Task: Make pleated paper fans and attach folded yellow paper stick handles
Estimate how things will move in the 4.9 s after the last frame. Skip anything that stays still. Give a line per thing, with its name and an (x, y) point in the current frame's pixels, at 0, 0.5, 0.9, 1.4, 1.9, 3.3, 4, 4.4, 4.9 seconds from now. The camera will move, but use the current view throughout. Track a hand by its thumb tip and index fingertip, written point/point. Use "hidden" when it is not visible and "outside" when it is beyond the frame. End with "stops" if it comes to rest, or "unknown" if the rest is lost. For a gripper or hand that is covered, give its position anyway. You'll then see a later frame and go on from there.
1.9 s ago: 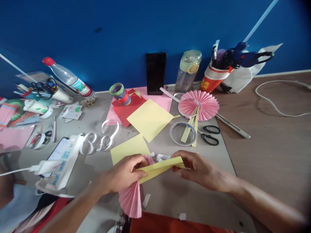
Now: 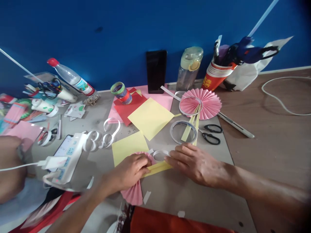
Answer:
pleated pink and red paper fan with yellow handle: (142, 175) (141, 170) (140, 162) (139, 162) (139, 161) (140, 160) (140, 156) (135, 151) (149, 165)
curled white tape backing strip: (161, 153) (161, 153) (161, 153) (161, 153) (155, 155) (217, 126) stops
left hand: (148, 166)/(152, 168) (148, 170)/(151, 170) (147, 170)/(150, 172) (142, 175)/(147, 177) (141, 176)/(146, 175) (140, 175)/(147, 173) (141, 170)/(145, 171) (131, 163)/(136, 166) (145, 170)/(148, 178)
right hand: (179, 166)/(166, 161) (170, 171)/(160, 167) (159, 171)/(160, 171) (160, 170)/(161, 174) (162, 169)/(156, 167) (173, 172)/(170, 172) (167, 169)/(165, 171) (159, 163)/(157, 161) (174, 172)/(172, 175)

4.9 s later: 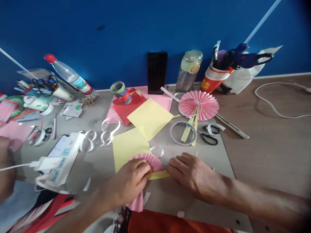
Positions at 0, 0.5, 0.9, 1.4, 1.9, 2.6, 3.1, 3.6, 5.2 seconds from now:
pleated pink and red paper fan with yellow handle: (149, 166) (148, 163) (147, 162) (148, 160) (149, 161) (149, 165) (145, 168) (140, 192) (150, 159)
left hand: (145, 171)/(148, 178) (147, 177)/(149, 181) (145, 175)/(150, 180) (149, 177)/(151, 178) (150, 168)/(151, 171) (147, 169)/(149, 173) (164, 186)/(164, 170) (160, 175)/(163, 173) unknown
right hand: (174, 173)/(172, 175) (177, 177)/(175, 180) (174, 184)/(169, 174) (172, 172)/(173, 176) (171, 164)/(173, 169) (173, 169)/(166, 165) (172, 178)/(161, 171) (176, 159)/(171, 157) (159, 127)/(158, 129)

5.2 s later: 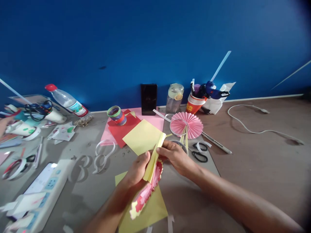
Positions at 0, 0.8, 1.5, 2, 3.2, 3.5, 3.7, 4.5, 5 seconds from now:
pleated pink and red paper fan with yellow handle: (148, 184) (155, 181) (157, 184) (160, 184) (167, 178) (168, 176) (169, 178) (174, 182) (170, 173)
right hand: (155, 149)/(154, 151) (161, 145)/(160, 142) (166, 143)/(164, 147) (165, 163)/(156, 154) (163, 160)/(159, 155) (166, 160)/(158, 152) (166, 161)/(160, 155) (157, 158)/(160, 153) (176, 171)/(176, 170)

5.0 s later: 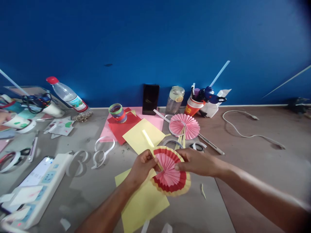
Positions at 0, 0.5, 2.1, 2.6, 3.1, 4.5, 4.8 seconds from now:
pleated pink and red paper fan with yellow handle: (169, 170) (167, 180) (148, 177) (145, 171) (141, 174) (145, 171) (143, 174)
left hand: (160, 157)/(156, 161) (160, 163)/(158, 165) (154, 156)/(158, 161) unknown
right hand: (174, 168)/(174, 167) (165, 143)/(164, 151) (159, 152)/(158, 151) (160, 151)/(155, 145) (164, 154)/(157, 150) (159, 155)/(156, 153) (169, 164)/(157, 152)

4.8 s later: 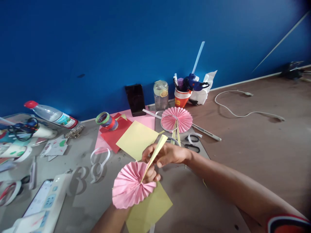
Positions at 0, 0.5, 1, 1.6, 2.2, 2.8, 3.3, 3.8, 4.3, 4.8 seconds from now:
pleated pink and red paper fan with yellow handle: (136, 183) (135, 175) (138, 155) (142, 156) (156, 200) (151, 198) (152, 173) (155, 172) (153, 175) (154, 177)
left hand: (148, 168)/(142, 174) (146, 166)/(142, 170) (123, 149)/(139, 144) (115, 154)/(131, 147) (149, 167)/(146, 163) (149, 172)/(144, 171) (132, 152)/(132, 152) (137, 152)/(137, 156) (141, 153)/(140, 154) (139, 158)/(141, 157)
right hand: (159, 167)/(146, 156) (153, 147)/(153, 146) (157, 134)/(157, 134) (158, 133)/(158, 133) (151, 165)/(146, 139) (147, 168)/(138, 150) (147, 166)/(143, 166) (151, 163)/(151, 161) (155, 163)/(150, 161) (155, 166)/(152, 167)

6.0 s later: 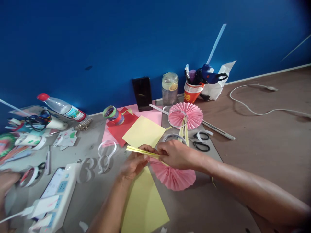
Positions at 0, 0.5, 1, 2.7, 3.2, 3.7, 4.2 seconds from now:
left hand: (149, 156)/(153, 151) (152, 158)/(154, 152) (151, 165)/(155, 153) (148, 151)/(149, 148) (145, 148)/(148, 146) (146, 147)/(149, 147) (147, 148)/(151, 146)
right hand: (161, 156)/(164, 158) (167, 155)/(168, 158) (166, 157)/(169, 158) unknown

